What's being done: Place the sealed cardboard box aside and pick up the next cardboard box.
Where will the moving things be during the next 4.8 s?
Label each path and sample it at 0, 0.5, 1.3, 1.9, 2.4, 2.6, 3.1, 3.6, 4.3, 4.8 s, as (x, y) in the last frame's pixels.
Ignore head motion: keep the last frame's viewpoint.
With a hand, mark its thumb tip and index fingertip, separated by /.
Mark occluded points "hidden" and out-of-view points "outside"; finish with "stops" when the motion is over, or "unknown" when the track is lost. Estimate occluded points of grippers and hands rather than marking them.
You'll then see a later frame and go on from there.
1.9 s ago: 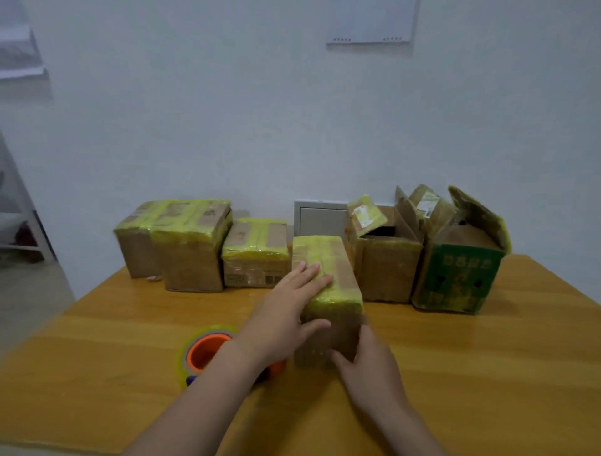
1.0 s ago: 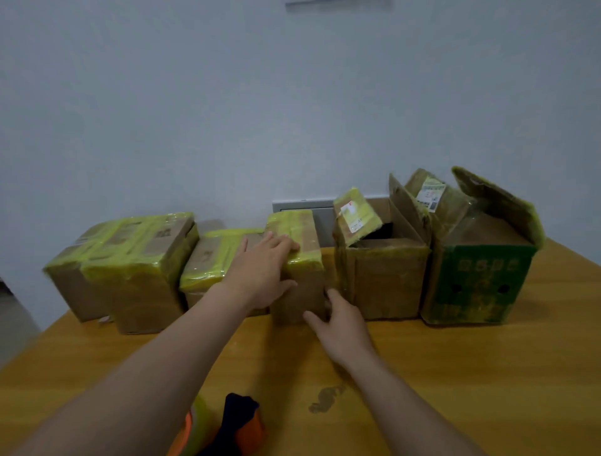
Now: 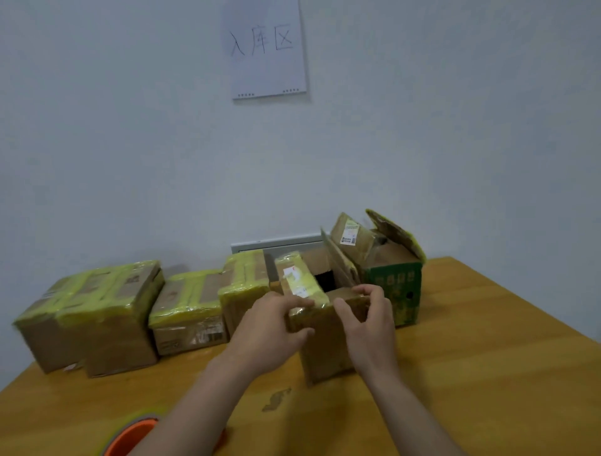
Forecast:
brown cardboard box with black lettering and white label: (324, 315) (339, 360) (295, 378) (295, 394) (295, 391) (294, 396) (291, 395) stops
left hand: (315, 323)/(314, 294) (385, 418)/(369, 363) (277, 358)/(219, 275) (307, 391)/(264, 314) (261, 364)/(267, 325) (287, 349)/(253, 287) (276, 361)/(259, 318) (279, 377)/(261, 324) (267, 351)/(221, 324) (211, 361)/(205, 334)
right hand: (338, 299)/(353, 289) (376, 313)/(412, 299) (346, 290)/(344, 272) (311, 316)/(344, 266) (314, 314)/(339, 267) (310, 314)/(328, 302) (291, 332)/(288, 306) (281, 339)/(289, 306) (271, 349)/(288, 306) (266, 346)/(292, 303)

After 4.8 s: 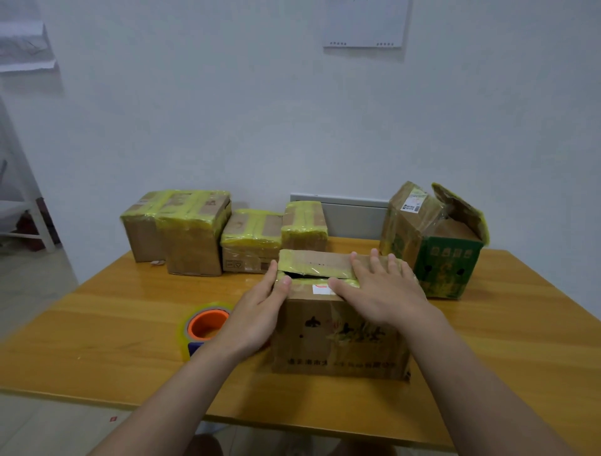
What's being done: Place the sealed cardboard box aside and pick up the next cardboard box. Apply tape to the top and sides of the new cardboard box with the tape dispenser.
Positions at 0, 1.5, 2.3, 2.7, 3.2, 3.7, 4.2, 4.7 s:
orange and blue tape dispenser: (208, 330) (357, 240) (354, 236) (334, 240) (325, 247) (312, 250) (312, 256) (324, 257)
left hand: (289, 272)/(280, 254) (353, 228)/(357, 222) (338, 222)/(339, 222) (316, 216)/(328, 222) (308, 224)/(323, 230) (289, 225)/(302, 230) (286, 234)/(302, 231) (291, 228)/(313, 240)
right hand: (330, 275)/(353, 249) (393, 228)/(373, 239) (392, 216)/(372, 213) (366, 220)/(347, 217) (360, 229)/(342, 233) (341, 237)/(326, 229) (347, 236)/(340, 235) (350, 229)/(331, 234)

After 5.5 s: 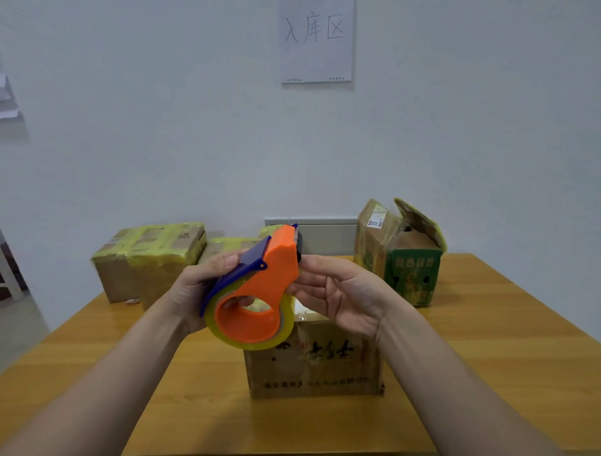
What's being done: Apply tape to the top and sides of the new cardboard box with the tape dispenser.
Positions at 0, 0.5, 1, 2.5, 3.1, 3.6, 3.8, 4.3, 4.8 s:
orange and blue tape dispenser: (256, 290) (250, 288) (260, 289) (267, 281) (258, 293) (257, 286) (257, 284) (244, 283) (231, 270)
left hand: (243, 267)/(272, 259) (260, 265)/(272, 266) (263, 269)/(279, 265) (265, 254)/(280, 261) (252, 273)/(263, 276) unknown
right hand: (298, 259)/(285, 264) (299, 282)/(284, 281) (303, 285)/(291, 282) (302, 265)/(296, 255) (295, 268)/(295, 261) (276, 256)/(301, 244) (289, 253)/(315, 253) (285, 258)/(304, 252) (253, 226)/(265, 252)

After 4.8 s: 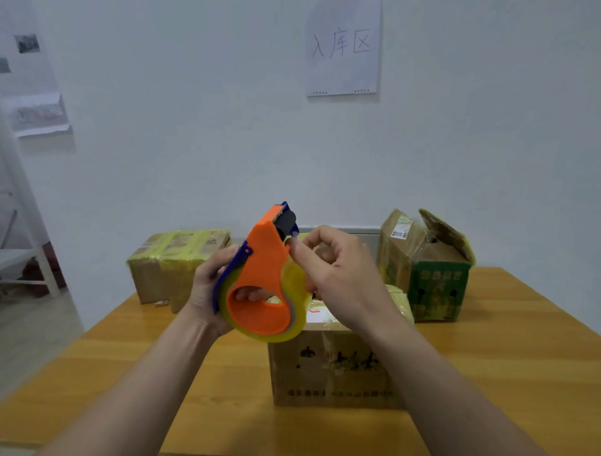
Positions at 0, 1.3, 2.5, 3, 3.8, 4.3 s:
orange and blue tape dispenser: (264, 277) (184, 370) (221, 286) (233, 311) (232, 301) (265, 285)
left hand: (247, 254)/(255, 270) (180, 346)/(197, 332) (233, 299)/(232, 267) (241, 321)/(255, 286) (247, 317)/(249, 282) (295, 275)/(295, 256)
right hand: (286, 236)/(296, 262) (208, 336)/(207, 349) (297, 276)/(321, 269) (323, 290)/(307, 289) (307, 280)/(303, 295) (356, 265)/(359, 272)

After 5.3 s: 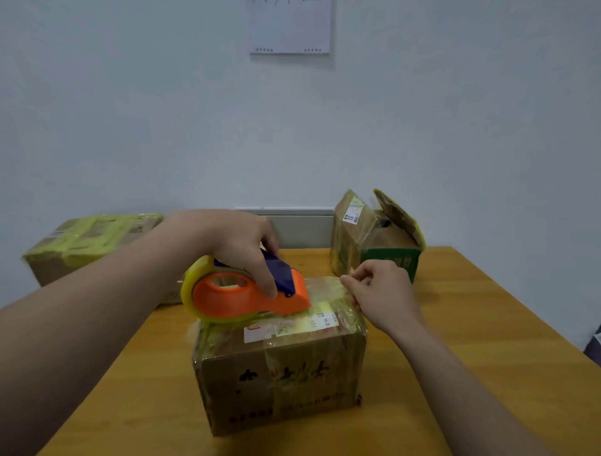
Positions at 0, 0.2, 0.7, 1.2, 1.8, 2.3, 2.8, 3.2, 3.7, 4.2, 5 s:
orange and blue tape dispenser: (247, 288) (247, 287) (246, 290) (242, 291) (233, 301) (194, 305) (157, 307) (148, 314) (111, 326) (81, 329) (50, 342)
left hand: (279, 294)/(281, 271) (281, 294)/(282, 271) (283, 295)/(280, 277) (275, 292)/(281, 273) (251, 292)/(264, 246) (225, 282)/(241, 256) (196, 286)/(219, 257) (195, 292)/(215, 265) (167, 298)/(183, 277) (134, 301)/(156, 269) (114, 310)/(136, 284)
right hand: (342, 273)/(349, 284) (341, 275)/(348, 281) (340, 268)/(340, 245) (277, 348)/(303, 272) (274, 354)/(290, 275) (275, 356)/(300, 273) (276, 355)/(299, 274) (221, 372)/(257, 278) (223, 370)/(258, 281) (188, 377)/(229, 285) (180, 369)/(198, 289)

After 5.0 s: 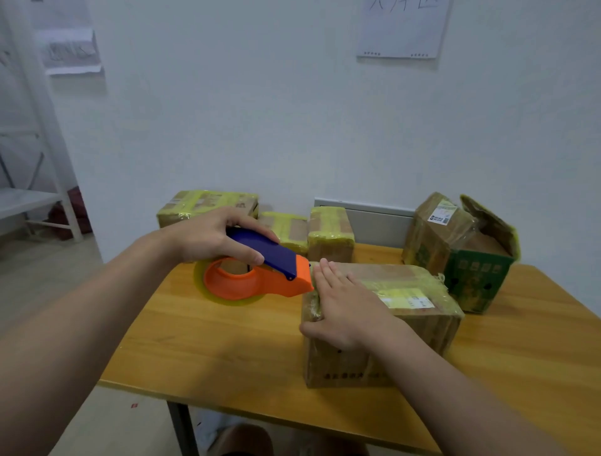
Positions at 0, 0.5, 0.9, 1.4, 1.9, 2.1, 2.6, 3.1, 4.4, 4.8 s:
orange and blue tape dispenser: (254, 268) (229, 270) (255, 271) (249, 301) (261, 312) (266, 315) (280, 324) stops
left hand: (268, 260)/(280, 243) (244, 257)/(262, 243) (285, 267)/(293, 253) (276, 305)/(274, 284) (273, 317)/(269, 296) (282, 331)/(275, 311) (357, 288)/(339, 267) (385, 319)/(368, 277) (390, 321)/(391, 274) (399, 323)/(385, 277)
right hand: (298, 320)/(311, 259) (298, 321)/(309, 259) (294, 320)/(308, 259) (291, 321)/(308, 257) (291, 317)/(311, 255) (281, 325)/(311, 251) (380, 307)/(403, 268) (383, 328)/(401, 274) (384, 332)/(382, 273) (396, 328)/(399, 279)

